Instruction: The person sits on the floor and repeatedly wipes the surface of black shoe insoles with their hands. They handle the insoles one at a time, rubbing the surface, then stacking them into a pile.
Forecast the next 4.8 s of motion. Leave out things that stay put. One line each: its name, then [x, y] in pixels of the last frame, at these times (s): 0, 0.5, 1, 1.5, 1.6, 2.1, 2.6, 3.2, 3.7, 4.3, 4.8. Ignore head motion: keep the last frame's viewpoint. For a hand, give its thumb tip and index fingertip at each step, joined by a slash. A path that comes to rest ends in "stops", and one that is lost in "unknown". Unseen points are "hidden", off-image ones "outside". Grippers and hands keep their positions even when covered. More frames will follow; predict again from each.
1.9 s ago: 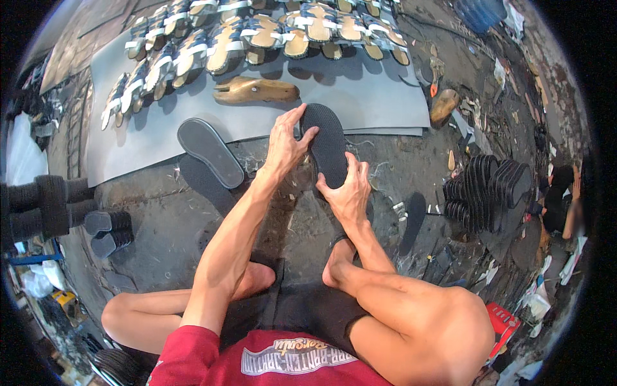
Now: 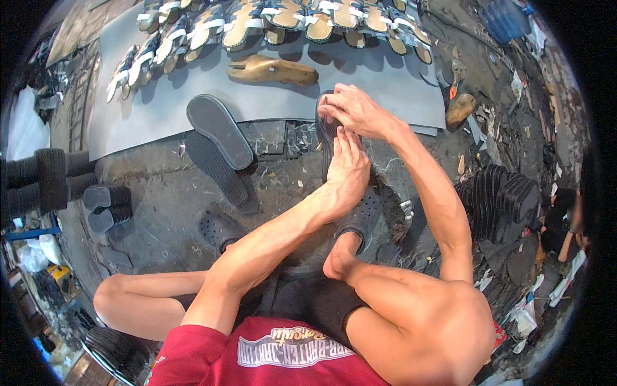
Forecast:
black textured insole: [333, 133] [333, 124] [334, 122] [344, 129] [343, 132] [336, 135] [336, 136] [340, 140] [342, 127] [353, 127] [339, 131]
gray outlined sole: hidden hidden hidden hidden hidden hidden hidden hidden [322, 124] [214, 123] [217, 124]
left hand: [353, 164]/[352, 133] [348, 160]/[350, 129] [347, 161]/[350, 128] [348, 170]/[348, 126] [349, 170]/[350, 125] [346, 147]/[352, 126] [343, 142]/[355, 117] [343, 160]/[359, 116] [368, 180]/[331, 136] [264, 135]/[233, 120] [332, 112]/[325, 87]
right hand: [324, 108]/[328, 111] [334, 83]/[333, 86] [340, 78]/[338, 80] [370, 136]/[368, 132] [369, 172]/[367, 167] [339, 160]/[338, 150] [336, 156]/[337, 147] [374, 175]/[371, 174] [341, 162]/[366, 143] [344, 160]/[374, 141] [330, 163]/[359, 143]

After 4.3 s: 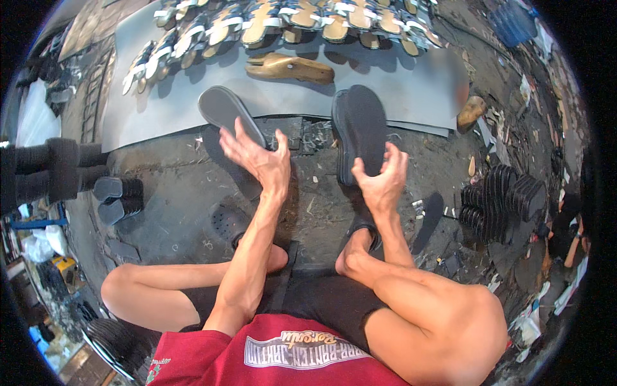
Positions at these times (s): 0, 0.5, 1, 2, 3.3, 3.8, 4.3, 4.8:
black textured insole: [367, 128] [353, 133] [353, 134] [354, 139] [348, 128] [354, 127] [346, 133] [350, 136]
left hand: [279, 134]/[250, 118] [347, 114]/[339, 90] [347, 111]/[339, 88] [348, 120]/[355, 105] [360, 159]/[359, 132] [352, 166]/[361, 132] [357, 147]/[362, 125] [351, 148]/[364, 121]
right hand: [358, 161]/[387, 143] [343, 164]/[372, 145] [345, 163]/[372, 144] [348, 189]/[369, 167] [333, 96]/[333, 99] [379, 116]/[374, 112] [356, 178]/[356, 165] [346, 162]/[347, 148]

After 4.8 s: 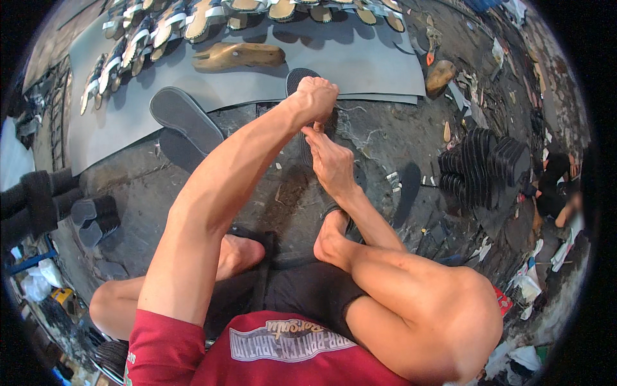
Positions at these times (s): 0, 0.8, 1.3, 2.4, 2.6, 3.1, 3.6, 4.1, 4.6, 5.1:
gray outlined sole: hidden hidden [291, 106] [179, 125] stops
left hand: [314, 127]/[324, 98] [315, 141]/[327, 95] [338, 151]/[295, 118] [301, 96]/[289, 73] [301, 97]/[290, 73] [300, 94]/[289, 72] [300, 93]/[290, 71] [310, 152]/[318, 104] [330, 139]/[324, 116] [331, 140]/[326, 119]
right hand: [308, 143]/[306, 129] [348, 142]/[345, 143] [314, 138]/[337, 115] [303, 142]/[330, 120] [305, 143]/[331, 120] [318, 169]/[335, 140] [312, 170]/[330, 143] [318, 166]/[332, 143] [315, 86]/[313, 96] [293, 103]/[299, 104]

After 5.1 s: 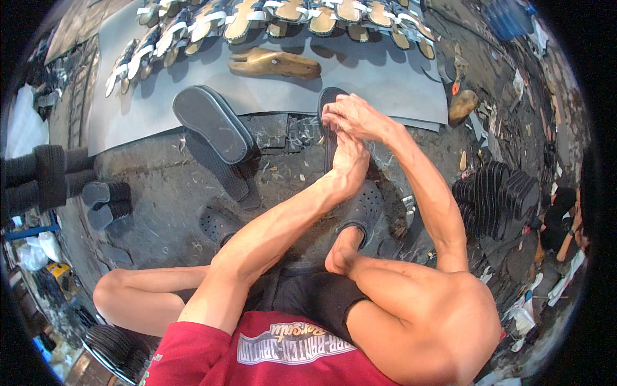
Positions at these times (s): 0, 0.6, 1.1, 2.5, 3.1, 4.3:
left hand: [355, 158]/[352, 136] [346, 154]/[346, 128] [341, 154]/[344, 127] [339, 152]/[356, 118] [338, 151]/[352, 116] [319, 116]/[313, 92]
right hand: [325, 117]/[330, 120] [356, 82]/[352, 84] [341, 78]/[339, 81] [351, 186]/[350, 184] [377, 140]/[371, 141] [328, 156]/[358, 137]

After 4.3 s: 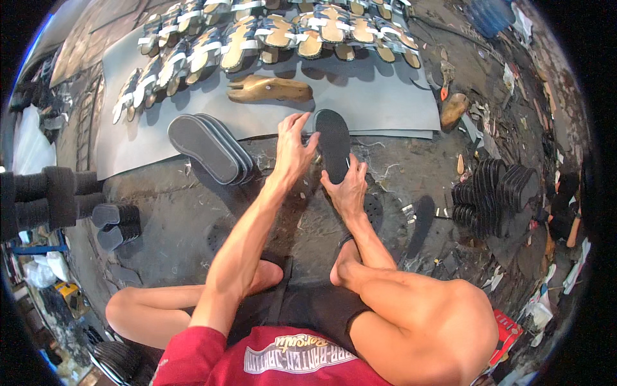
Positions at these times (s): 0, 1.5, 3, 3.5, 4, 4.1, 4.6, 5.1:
left hand: [313, 136]/[305, 114] [323, 130]/[316, 107] [351, 177]/[349, 153] [344, 170]/[340, 145] [340, 174]/[338, 146] [339, 173]/[338, 145] [331, 184]/[340, 148] [332, 160]/[343, 132]
right hand: [325, 173]/[352, 153] [331, 200]/[348, 171] [347, 118]/[342, 130] [313, 116]/[315, 120] [326, 104]/[324, 107] [328, 100]/[327, 103] [354, 193]/[352, 189] [328, 172]/[327, 163]

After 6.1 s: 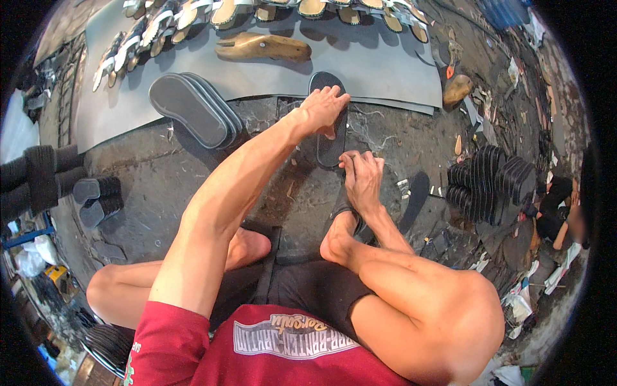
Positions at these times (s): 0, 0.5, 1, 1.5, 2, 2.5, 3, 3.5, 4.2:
black textured insole: [330, 121] [330, 120] [331, 106] [400, 123] [393, 165] stops
gray outlined sole: hidden hidden [314, 105] [183, 108] [202, 99] [316, 146] [309, 182] [311, 165] [96, 195]
left hand: [327, 138]/[344, 101] [327, 135]/[339, 104] [339, 159]/[314, 122] [233, 122]/[179, 120] [208, 92]/[213, 94] [308, 180]/[280, 118] [329, 197]/[277, 166] [318, 194]/[285, 145] [93, 203]/[104, 194]
right hand: [345, 157]/[343, 160] [361, 118]/[358, 120] [322, 135]/[348, 121] [390, 148]/[412, 139] [390, 186]/[408, 178] [405, 136]/[398, 131] [305, 171]/[298, 123] [331, 117]/[328, 97] [410, 134]/[401, 137]

